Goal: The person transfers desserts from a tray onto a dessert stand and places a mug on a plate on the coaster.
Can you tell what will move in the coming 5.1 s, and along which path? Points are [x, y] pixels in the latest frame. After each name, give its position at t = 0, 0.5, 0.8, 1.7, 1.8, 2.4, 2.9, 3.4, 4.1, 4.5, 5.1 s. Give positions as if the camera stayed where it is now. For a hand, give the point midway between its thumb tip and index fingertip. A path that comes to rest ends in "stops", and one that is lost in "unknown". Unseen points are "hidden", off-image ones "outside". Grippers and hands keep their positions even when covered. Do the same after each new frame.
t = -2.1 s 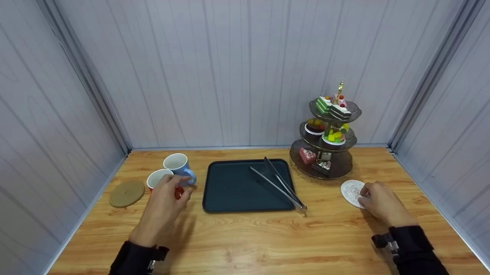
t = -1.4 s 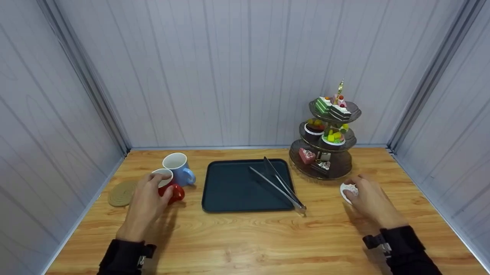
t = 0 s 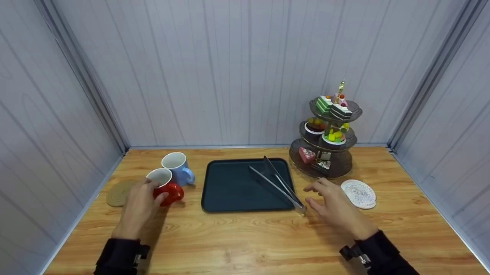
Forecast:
red mug: [164, 186] [163, 186] [163, 186] [164, 185] [166, 184] [177, 183] [192, 183] [202, 184] [222, 184] [231, 185] [238, 184]
left hand: [161, 189] [162, 189] [162, 189] [161, 188] [163, 187] [173, 187] [186, 188] [197, 190] [217, 189] [226, 188] [232, 188]
right hand: [304, 194] [298, 196] [296, 196] [283, 192] [281, 191] [269, 191] [262, 193] [255, 194] [247, 196] [243, 196] [241, 201]

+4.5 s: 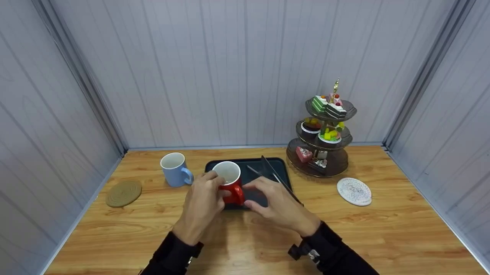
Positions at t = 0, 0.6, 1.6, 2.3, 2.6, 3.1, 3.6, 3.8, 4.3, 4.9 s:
red mug: [229, 183] [236, 181] [239, 185] [243, 183] [246, 182] [253, 179] [263, 175] [268, 174] [279, 172] [294, 170]
left hand: [224, 187] [231, 187] [234, 190] [240, 188] [242, 183] [237, 177] [230, 174] [228, 176] [220, 180] [211, 184]
right hand: [241, 194] [240, 198] [243, 200] [249, 197] [252, 194] [260, 189] [270, 186] [276, 185] [287, 183] [302, 180]

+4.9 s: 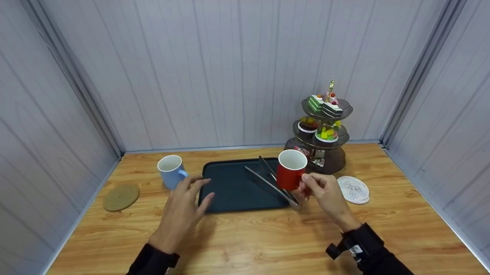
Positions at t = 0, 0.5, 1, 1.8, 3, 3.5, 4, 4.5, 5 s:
red mug: [291, 170] [306, 169] [322, 169] [341, 168] [355, 176] stops
left hand: [209, 186] [202, 189] [195, 191] [186, 194] [164, 192] [153, 194] [146, 196] [141, 203] [137, 205]
right hand: [299, 180] [314, 179] [330, 178] [349, 176] [364, 183] [364, 187] [365, 182] [371, 174] [364, 171]

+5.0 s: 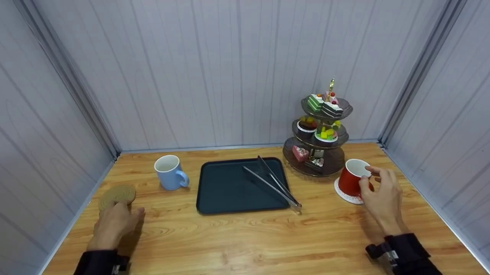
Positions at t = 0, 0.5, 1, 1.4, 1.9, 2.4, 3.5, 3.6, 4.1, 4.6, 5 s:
round brown woven coaster: [117, 197] [119, 198] [122, 201] [127, 203] [134, 204] [145, 207] [167, 218] [169, 218] [180, 223] [190, 227] [195, 232]
left hand: [134, 206] [131, 206] [134, 208] [137, 209] [140, 211] [148, 217] [160, 226] [161, 227] [170, 232] [180, 235] [187, 239]
right hand: [364, 171] [353, 171] [343, 174] [336, 177] [325, 182] [317, 184] [298, 189] [296, 190] [285, 193] [275, 198] [268, 202]

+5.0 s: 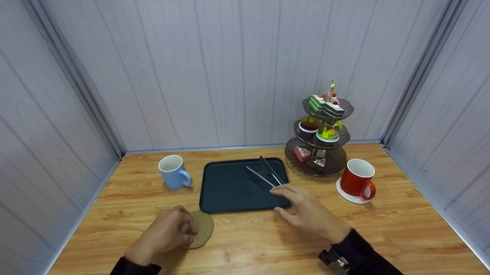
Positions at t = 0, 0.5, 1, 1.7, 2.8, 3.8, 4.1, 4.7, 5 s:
round brown woven coaster: [198, 229] [211, 233] [220, 234] [234, 233] [250, 231] [253, 233] [254, 233] stops
left hand: [190, 237] [204, 239] [214, 240] [226, 240] [245, 237] [247, 239] stops
right hand: [270, 200] [263, 204] [257, 210] [249, 220] [251, 232] [255, 234] [257, 234] [258, 236] [261, 237]

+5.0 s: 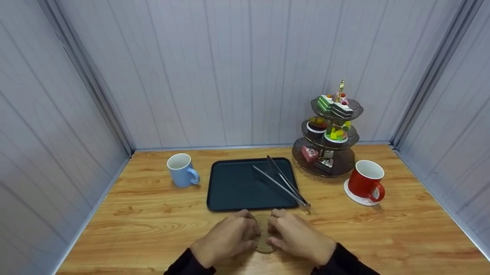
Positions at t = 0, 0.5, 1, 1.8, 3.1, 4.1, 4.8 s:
round brown woven coaster: [263, 234] [271, 235] [281, 233] [302, 231] [327, 218] [326, 202] [325, 195]
left hand: [254, 240] [254, 237] [247, 228] [236, 221] [209, 202] [190, 193] [180, 183]
right hand: [267, 236] [276, 236] [287, 235] [306, 234] [332, 219] [330, 204] [327, 198]

